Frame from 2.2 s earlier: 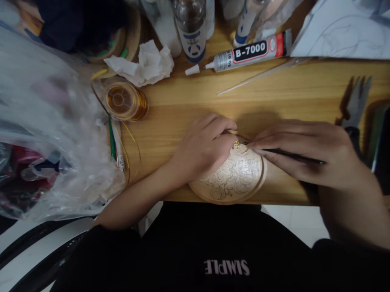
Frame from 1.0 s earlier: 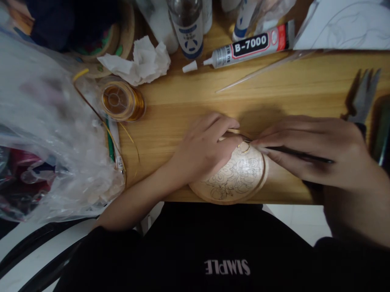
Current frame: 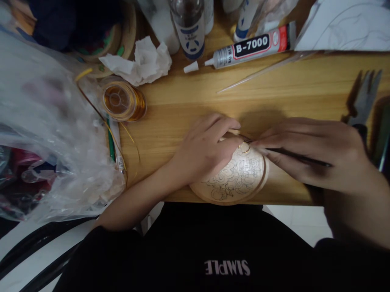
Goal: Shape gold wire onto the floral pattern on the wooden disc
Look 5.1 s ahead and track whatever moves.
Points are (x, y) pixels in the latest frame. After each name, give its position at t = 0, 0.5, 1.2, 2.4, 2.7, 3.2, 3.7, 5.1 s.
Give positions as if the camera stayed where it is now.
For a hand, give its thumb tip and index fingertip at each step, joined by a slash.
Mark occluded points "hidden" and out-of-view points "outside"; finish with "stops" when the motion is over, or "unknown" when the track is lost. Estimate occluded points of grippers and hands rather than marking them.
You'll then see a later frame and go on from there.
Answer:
black tweezers: (288, 152) (281, 158) (272, 165) (260, 169) (262, 171) (286, 164) (280, 160) (282, 160)
left hand: (233, 145)/(237, 146) (238, 149)/(240, 144) (237, 147)/(239, 144) (234, 143)/(245, 142) (233, 141)/(243, 138) (232, 141)/(243, 140) (231, 141)/(242, 140) (231, 143)/(238, 142)
right hand: (263, 152)/(254, 155) (257, 154)/(251, 150) (251, 157)/(245, 150) (245, 157)/(243, 150) (244, 160)/(242, 155) (258, 159)/(257, 150) (254, 158)/(250, 149) (254, 158)/(251, 153)

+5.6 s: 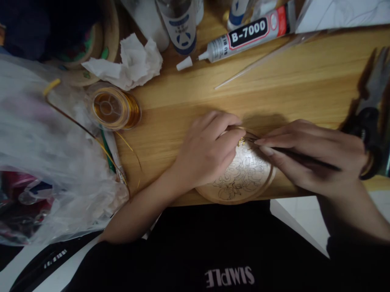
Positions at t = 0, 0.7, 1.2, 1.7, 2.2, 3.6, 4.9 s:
black tweezers: (294, 154) (295, 153) (290, 155) (314, 154) (328, 152) (265, 184) (264, 191)
wooden disc with floral pattern: (235, 166) (235, 167) (235, 167) (234, 168) (235, 173) (227, 173) (231, 171)
left hand: (234, 140)/(244, 139) (237, 140)/(245, 139) (238, 140)/(246, 140) (238, 139)/(245, 138) (241, 143)/(251, 145) (230, 134)/(230, 139) (232, 158)/(227, 157)
right hand: (263, 154)/(260, 150) (263, 153)/(261, 146) (262, 154)/(254, 148) (271, 152)/(273, 145) (279, 150)/(283, 145) (243, 175)/(240, 168) (243, 180)/(238, 177)

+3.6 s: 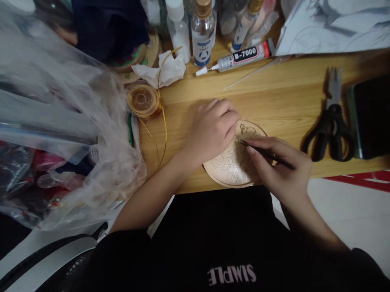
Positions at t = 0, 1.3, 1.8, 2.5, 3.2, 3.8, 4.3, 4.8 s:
black tweezers: (268, 154) (268, 161) (270, 155) (273, 154) (285, 162) (282, 162) (315, 148) (312, 147)
wooden disc with floral pattern: (235, 154) (238, 153) (238, 153) (238, 152) (239, 151) (239, 151) (242, 151) (243, 151)
left hand: (237, 119)/(237, 125) (239, 140)/(234, 143) (237, 138)/(235, 140) (237, 138)/(235, 140) (243, 132)/(238, 143) (238, 138)/(238, 146) (247, 135)/(246, 142) (248, 137)/(247, 144)
right hand: (250, 152)/(247, 144) (250, 158)/(246, 150) (251, 154)/(249, 143) (252, 153)/(249, 144) (258, 160)/(258, 148) (255, 161)/(255, 148) (272, 152)/(281, 135) (271, 152)/(283, 133)

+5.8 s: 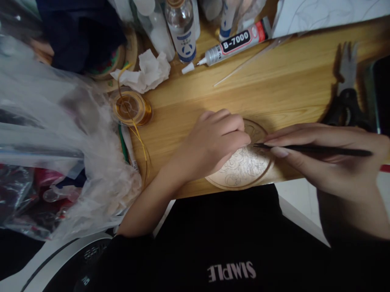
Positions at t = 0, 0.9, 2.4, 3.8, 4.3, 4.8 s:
black tweezers: (313, 149) (310, 149) (289, 124) (294, 121) (296, 122) (287, 125)
left hand: (243, 138)/(241, 146) (242, 139)/(240, 148) (232, 130)/(240, 125) (235, 133)/(245, 125) (236, 133)/(241, 124) (235, 132)/(240, 125)
right hand: (270, 152)/(276, 137) (268, 152)/(271, 138) (269, 132)/(258, 127) (267, 131)/(262, 123) (267, 132)/(263, 123) (266, 133)/(258, 128)

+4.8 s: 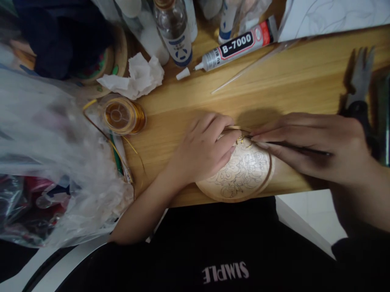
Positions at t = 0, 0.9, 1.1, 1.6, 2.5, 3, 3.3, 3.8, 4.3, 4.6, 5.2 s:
black tweezers: (288, 145) (291, 142) (291, 141) (292, 140) (290, 144) (290, 143) (292, 143) (323, 127) (295, 141) (292, 143) (291, 147)
wooden disc with floral pattern: (235, 165) (234, 164) (234, 164) (234, 164) (233, 166) (234, 164) (234, 165) (236, 166) (236, 166) (235, 165) (227, 164)
left hand: (232, 145)/(237, 137) (234, 145)/(238, 137) (233, 145)/(237, 137) (231, 145)/(238, 137) (230, 145)/(237, 137) (232, 139)/(236, 136) (231, 140)/(238, 135) (235, 143)/(241, 138) (235, 141)/(241, 136) (219, 137)/(230, 129) (226, 133)/(235, 125)
right hand: (264, 149)/(256, 145) (264, 149)/(256, 143) (265, 149)/(257, 143) (265, 148)/(256, 143) (264, 149)/(257, 144) (266, 149)/(255, 144) (269, 149)/(258, 143) (277, 135)/(278, 126) (266, 149)/(260, 141) (268, 149)/(259, 143) (269, 151)/(259, 147)

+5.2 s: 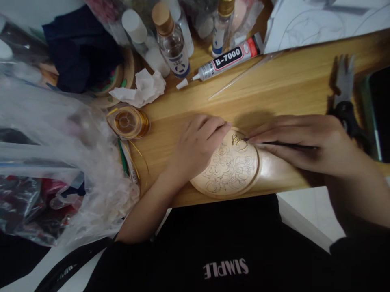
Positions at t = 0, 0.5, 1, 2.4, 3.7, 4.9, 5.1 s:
black tweezers: (280, 144) (281, 146) (310, 129) (277, 148) (277, 148) (277, 146) (283, 145)
left hand: (222, 134)/(231, 127) (226, 137)/(235, 131) (232, 147)/(241, 141) (233, 146)/(236, 142) stops
right hand: (262, 149)/(251, 145) (260, 150)/(251, 145) (274, 133)/(274, 122) (255, 150)/(251, 143) (253, 152)/(247, 145) (254, 150)/(248, 144) (255, 150)/(251, 141)

